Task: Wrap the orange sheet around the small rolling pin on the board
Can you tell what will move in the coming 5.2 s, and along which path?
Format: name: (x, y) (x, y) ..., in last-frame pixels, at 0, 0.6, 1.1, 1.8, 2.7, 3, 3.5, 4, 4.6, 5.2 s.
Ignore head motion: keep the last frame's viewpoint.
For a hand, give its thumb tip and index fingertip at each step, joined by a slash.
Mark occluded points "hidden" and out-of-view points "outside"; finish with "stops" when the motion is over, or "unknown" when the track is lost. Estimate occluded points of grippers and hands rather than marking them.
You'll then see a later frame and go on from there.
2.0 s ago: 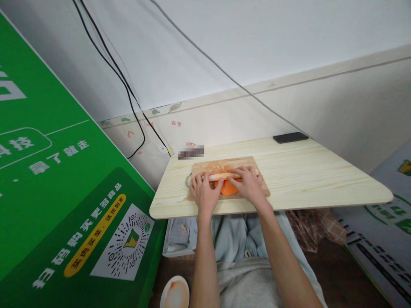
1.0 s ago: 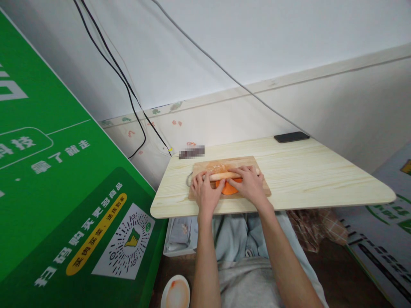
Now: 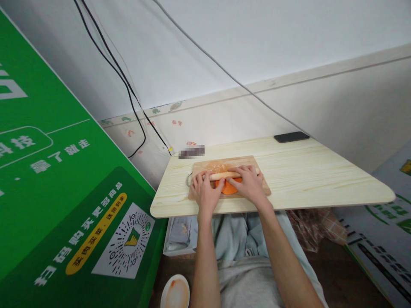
small wooden rolling pin: (227, 175) (225, 175) (227, 179) (227, 178) (225, 182) (225, 184) (226, 186) (227, 189) (229, 186) (230, 184)
left hand: (219, 179)/(212, 174) (219, 179)/(212, 174) (212, 176)/(213, 177) (209, 176)/(211, 171) (207, 179)/(212, 180) (206, 179)/(213, 181) (205, 183)/(212, 185) (206, 183)/(213, 185) (206, 179)/(214, 177) (210, 175)/(213, 176)
right hand: (228, 176)/(227, 171) (228, 177)/(226, 170) (239, 176)/(232, 175) (240, 173)/(237, 173) (240, 182)/(239, 182) (242, 186)/(239, 186) (240, 186)/(235, 183) (238, 188)/(236, 185) (239, 180)/(239, 178) (242, 171)/(239, 172)

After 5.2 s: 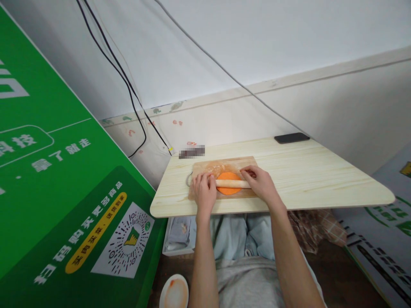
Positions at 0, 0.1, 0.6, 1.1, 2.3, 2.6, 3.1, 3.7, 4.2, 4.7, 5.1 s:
small wooden rolling pin: (231, 184) (230, 183) (230, 184) (231, 182) (229, 169) (229, 168) (229, 169) (228, 177) (227, 180) (226, 184) (226, 186)
left hand: (210, 175)/(213, 175) (210, 175)/(213, 176) (210, 175)/(214, 178) (210, 173)/(208, 169) (224, 191)/(222, 175) (230, 190)/(218, 171) (228, 187)/(220, 174) (214, 177)/(214, 170) (211, 175)/(213, 175) (210, 176)/(213, 178) (209, 179)/(213, 179)
right hand: (242, 171)/(239, 172) (241, 171)/(239, 173) (239, 173)/(238, 175) (237, 186)/(236, 180) (237, 176)/(236, 172) (238, 176)/(237, 171) (237, 176)/(236, 172) (236, 177)/(234, 176) (235, 179)/(234, 180) (235, 184)/(233, 184) (234, 187)/(236, 191)

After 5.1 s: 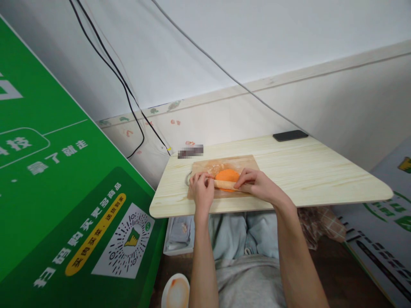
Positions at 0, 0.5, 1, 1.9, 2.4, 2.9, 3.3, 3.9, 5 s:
small wooden rolling pin: (225, 185) (226, 184) (227, 182) (226, 186) (228, 183) (228, 180) (228, 181) (228, 177) (227, 174)
right hand: (233, 186)/(235, 189) (236, 183)/(236, 186) (238, 177)/(235, 175) (242, 191)/(234, 188) (239, 183)/(237, 182) (240, 176)/(240, 178) (241, 177)/(238, 177) (240, 170)/(235, 169) (240, 168)/(235, 166)

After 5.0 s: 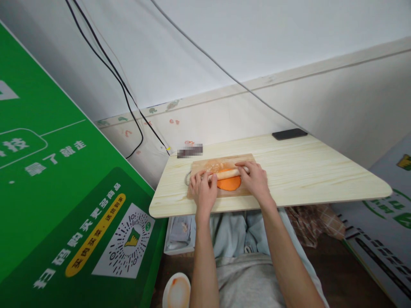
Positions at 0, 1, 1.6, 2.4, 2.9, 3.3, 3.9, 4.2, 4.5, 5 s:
small wooden rolling pin: (227, 174) (226, 174) (224, 174) (221, 180) (221, 180) (224, 179) (226, 176) (223, 178) (230, 179) (232, 183)
left hand: (213, 175)/(213, 175) (213, 175)/(213, 175) (211, 174)/(209, 175) (203, 178)/(205, 180) (203, 174)/(205, 175) (209, 175)/(211, 177) (208, 170)/(212, 173) (203, 171)/(207, 170) (200, 172)/(203, 169) (198, 171)/(202, 170)
right hand: (240, 167)/(234, 165) (237, 166)/(234, 169) (236, 166)/(235, 169) (239, 170)/(236, 173) (238, 171)/(230, 170) (237, 168)/(234, 169) (237, 166)/(234, 169) (237, 169)/(228, 166) (212, 168)/(216, 173) (213, 177)/(214, 177)

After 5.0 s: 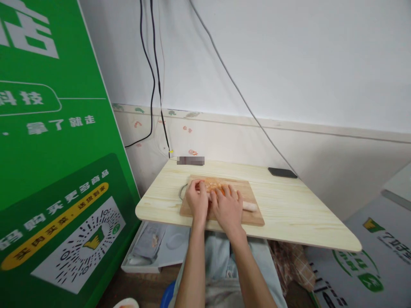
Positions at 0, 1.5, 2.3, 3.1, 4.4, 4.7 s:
right hand: (214, 192)/(213, 193) (212, 183)/(213, 187) (213, 184)/(213, 188) (210, 198)/(213, 192) (213, 197)/(210, 187) (213, 200)/(211, 187)

